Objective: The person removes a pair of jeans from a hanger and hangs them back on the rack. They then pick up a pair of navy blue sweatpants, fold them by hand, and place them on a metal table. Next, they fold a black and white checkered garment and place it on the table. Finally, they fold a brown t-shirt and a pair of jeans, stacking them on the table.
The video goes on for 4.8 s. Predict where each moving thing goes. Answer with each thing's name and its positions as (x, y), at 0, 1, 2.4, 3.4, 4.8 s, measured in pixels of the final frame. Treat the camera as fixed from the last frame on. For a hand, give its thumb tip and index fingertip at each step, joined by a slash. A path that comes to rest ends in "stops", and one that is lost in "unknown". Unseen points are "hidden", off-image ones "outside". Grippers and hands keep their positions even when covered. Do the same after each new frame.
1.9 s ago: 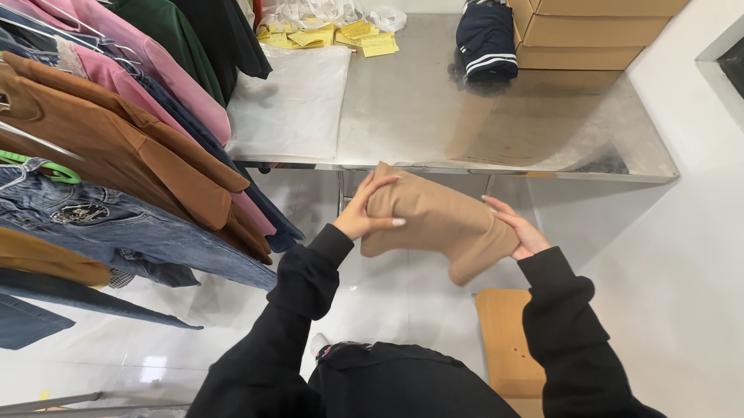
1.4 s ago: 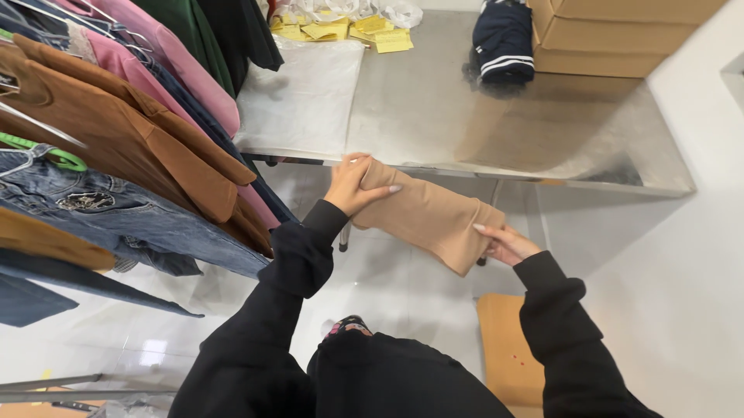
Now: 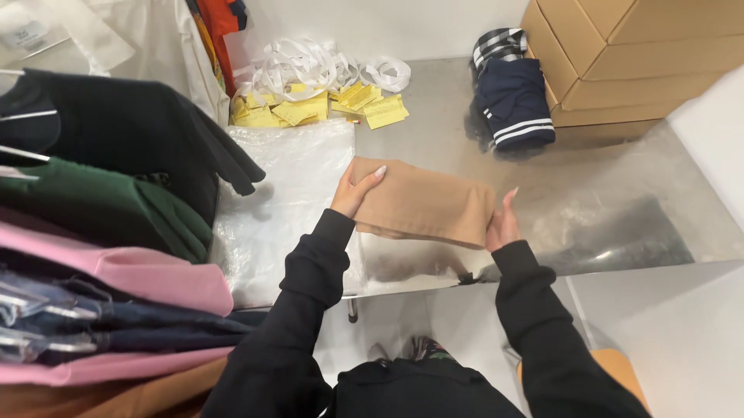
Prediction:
tan brown garment: (423, 204) (442, 132) (425, 163) (455, 74) (461, 71)
left hand: (389, 172)/(378, 159) (421, 132)/(415, 142) (412, 143)/(398, 160) (447, 77)/(432, 76) (402, 140)/(402, 140)
right hand: (507, 184)/(473, 189) (451, 167)/(444, 164) (427, 182)/(442, 174) (460, 95)/(463, 76) (492, 122)/(490, 114)

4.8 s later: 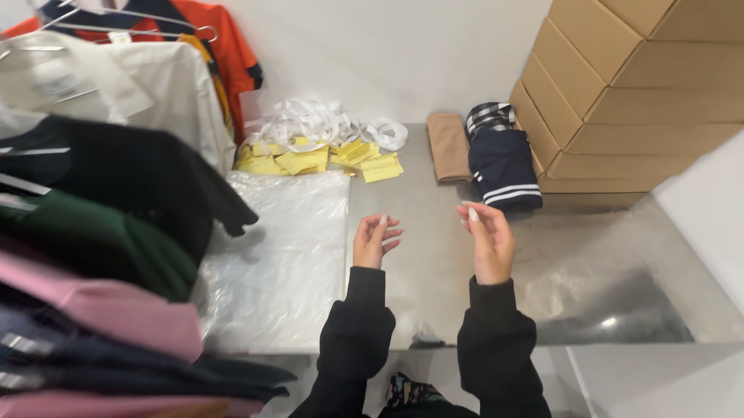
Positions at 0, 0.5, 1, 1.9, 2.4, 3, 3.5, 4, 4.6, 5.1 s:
left hand: (384, 220)/(385, 219) (228, 367)/(263, 355) outside outside outside outside outside outside outside outside
right hand: (470, 216)/(469, 206) (514, 377)/(510, 356) outside outside outside outside outside outside outside outside

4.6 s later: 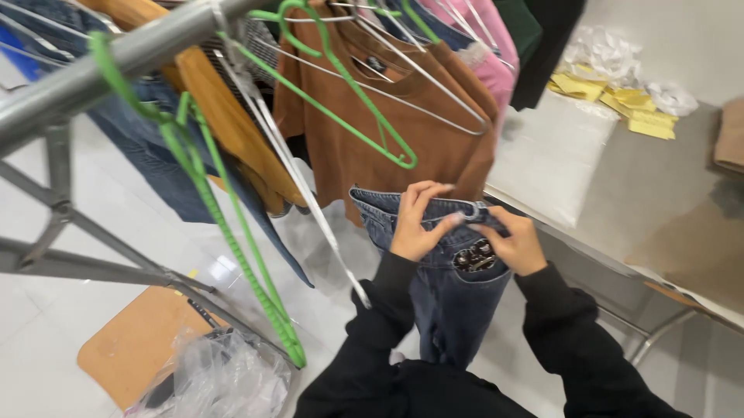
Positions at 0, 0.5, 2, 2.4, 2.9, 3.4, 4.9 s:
blue jeans with pocket patch: (448, 261) (560, 314) outside outside outside outside outside
left hand: (459, 220)/(453, 190) (446, 247)/(454, 221) (647, 415)/(623, 401) outside (668, 393)/(630, 382) (676, 386)/(649, 370) (622, 349)/(577, 321)
right hand: (471, 227)/(475, 217) (702, 311)/(720, 307) outside outside outside outside/(711, 415) outside

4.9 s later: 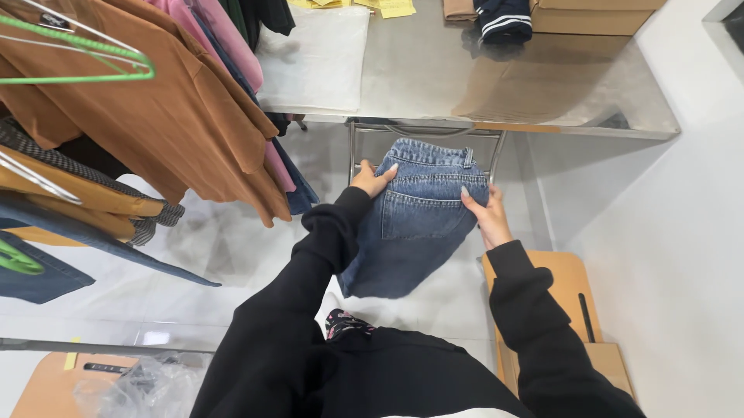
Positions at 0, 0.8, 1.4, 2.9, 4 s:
blue jeans with pocket patch: (416, 221) (421, 210) (431, 215) (437, 203) (427, 209)
left hand: (398, 170)/(376, 171) (401, 184)/(382, 166) (406, 157)/(393, 170) (406, 200)/(384, 162) (380, 137)/(373, 152)
right hand: (455, 191)/(462, 185) (498, 143)/(493, 158) (502, 162)/(480, 166) (493, 146)/(492, 167) (473, 170)/(482, 160)

